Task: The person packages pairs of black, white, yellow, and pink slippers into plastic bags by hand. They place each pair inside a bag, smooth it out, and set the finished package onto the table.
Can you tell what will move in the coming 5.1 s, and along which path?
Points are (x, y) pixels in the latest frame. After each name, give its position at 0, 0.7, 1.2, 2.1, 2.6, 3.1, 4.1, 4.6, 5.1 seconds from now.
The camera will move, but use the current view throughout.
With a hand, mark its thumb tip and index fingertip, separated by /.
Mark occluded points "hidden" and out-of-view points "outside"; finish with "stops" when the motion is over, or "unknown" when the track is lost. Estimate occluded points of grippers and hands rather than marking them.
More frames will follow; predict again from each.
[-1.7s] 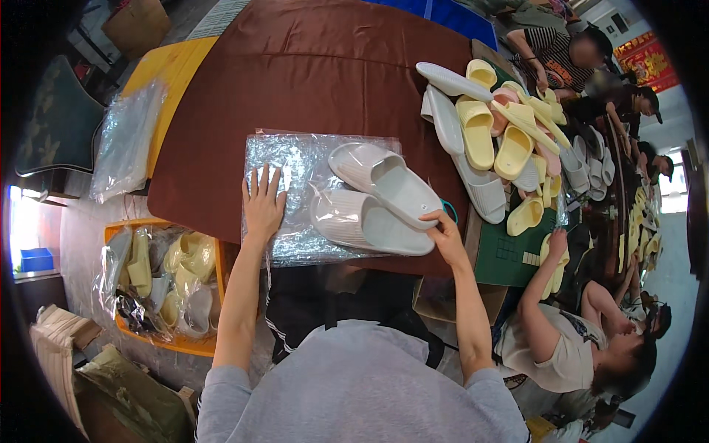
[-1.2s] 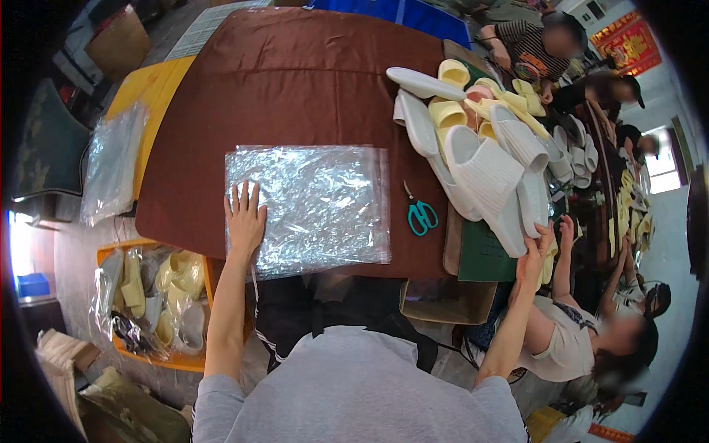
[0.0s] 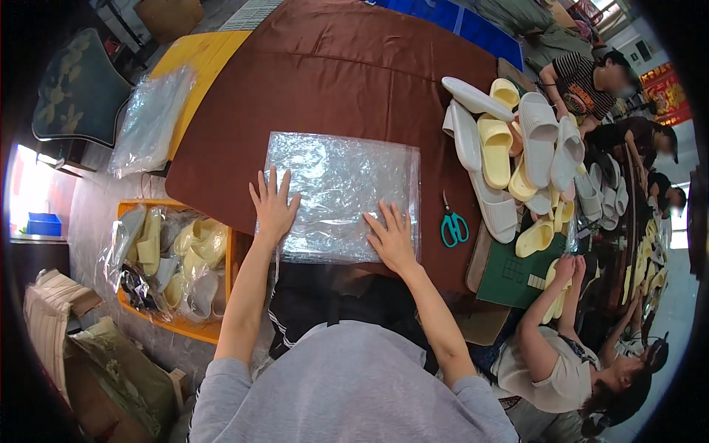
pair of light gray slippers: (199, 297) (199, 297) (199, 297) (148, 260) (244, 257) (348, 208) (345, 205) (343, 205) (339, 204)
clear plastic bag: (199, 297) (199, 297) (199, 297) (153, 253) (255, 247) (352, 198) stops
left hand: (297, 196)/(286, 172) (269, 214)/(266, 197) (213, 271)/(190, 254) (101, 293)/(98, 279) (198, 182)/(209, 162) (374, 136)/(377, 117) unknown
right hand: (373, 236)/(371, 214) (410, 236)/(418, 215) (417, 242)/(424, 221) (345, 245)/(339, 226) (321, 285)/(313, 243) (376, 244)/(386, 224) (394, 211)/(407, 186) (394, 211)/(403, 200) (375, 236)/(373, 209)

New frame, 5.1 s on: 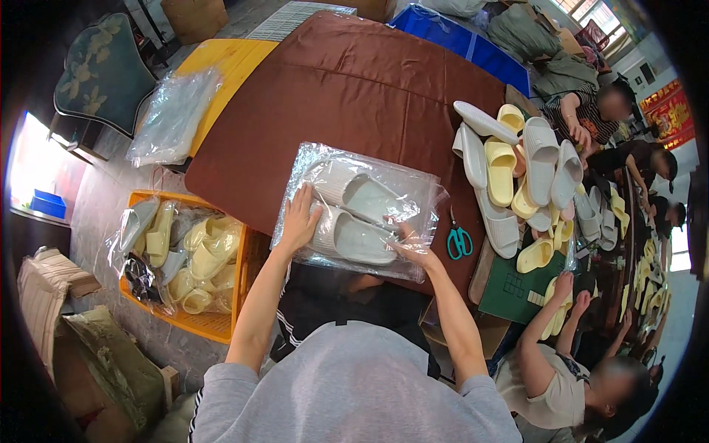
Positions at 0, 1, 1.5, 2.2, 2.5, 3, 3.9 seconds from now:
pair of light gray slippers: (352, 214) (364, 210) (524, 211) (543, 171) stops
pair of yellow slippers: hidden hidden hidden hidden (212, 256) (212, 256) (188, 268)
pair of yellow slippers: hidden hidden hidden hidden (211, 234) (211, 234) (168, 168)
clear plastic bag: hidden hidden hidden hidden (212, 256) (212, 256) (194, 253)
clear plastic bag: hidden hidden hidden hidden (211, 234) (211, 234) (174, 156)
left hand: (320, 209)/(310, 185) (301, 202)/(302, 184) (296, 204)/(297, 184) (308, 215)/(307, 197) (274, 208)/(268, 191) (228, 268)/(222, 244) (137, 211)/(134, 176)
right hand: (386, 245)/(385, 220) (402, 234)/(401, 218) (542, 260)/(549, 247) (353, 247)/(348, 222) (362, 248)/(362, 223) (355, 250)/(356, 224) (353, 246)/(354, 221)

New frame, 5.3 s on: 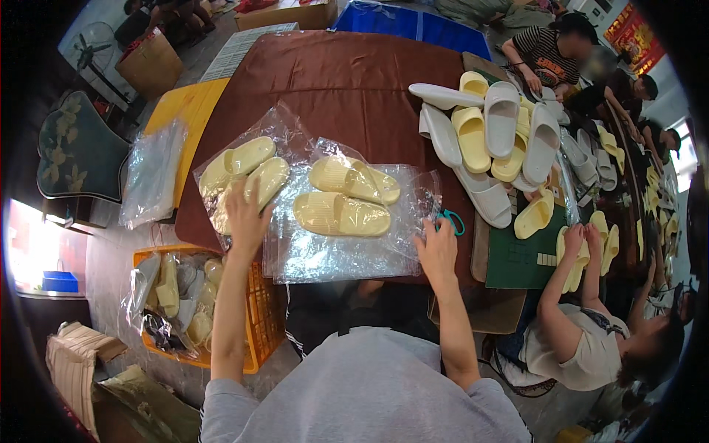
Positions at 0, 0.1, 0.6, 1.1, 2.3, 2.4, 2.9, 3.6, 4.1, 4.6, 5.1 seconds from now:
pair of yellow slippers: (347, 197) (347, 197) (348, 197) (350, 194) (330, 213) (328, 215) (354, 212) (485, 206) (507, 121) (478, 134) (478, 134)
clear plastic bag: (360, 202) (361, 202) (360, 199) (362, 196) (342, 214) (337, 216) (354, 214) (349, 220) stops
left hand: (270, 205)/(258, 178) (292, 213)/(283, 191) (308, 217)/(295, 202) (308, 197)/(299, 195) (276, 212)/(280, 220) (283, 209)/(288, 216) (292, 220)/(286, 205) (302, 226)/(293, 203) (349, 243)/(338, 218) (314, 222)/(302, 201) (255, 206)/(255, 176)
right hand: (417, 238)/(424, 222) (413, 225)/(417, 210) (375, 208)/(389, 186) (385, 199)/(390, 190) (351, 210)/(366, 191) (358, 210)/(369, 183) (390, 211)/(388, 203) (520, 223)/(521, 215) (509, 154)/(526, 143) (354, 240)/(350, 216) (341, 249)/(331, 227)

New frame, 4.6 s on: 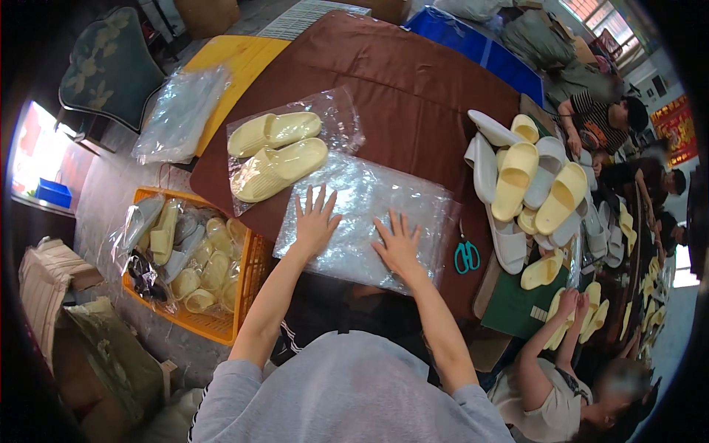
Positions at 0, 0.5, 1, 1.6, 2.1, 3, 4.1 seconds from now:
pair of yellow slippers: (277, 153) (273, 149) (271, 116) (359, 217) (357, 217) (349, 219) (565, 167)
clear plastic bag: (290, 146) (287, 143) (288, 111) (367, 219) (367, 219) (365, 221) (373, 223)
left hand: (339, 215)/(333, 191) (282, 181)/(293, 151) (257, 148)/(262, 117) (348, 266)/(358, 235) (342, 250)/(331, 214) (306, 218)/(307, 201) (320, 229)/(317, 203)
right hand: (373, 244)/(376, 219) (357, 250)/(355, 225) (345, 241)/(343, 217) (453, 214)/(459, 202) (401, 224)/(415, 208) (391, 239)/(386, 222) (572, 190)/(579, 186)

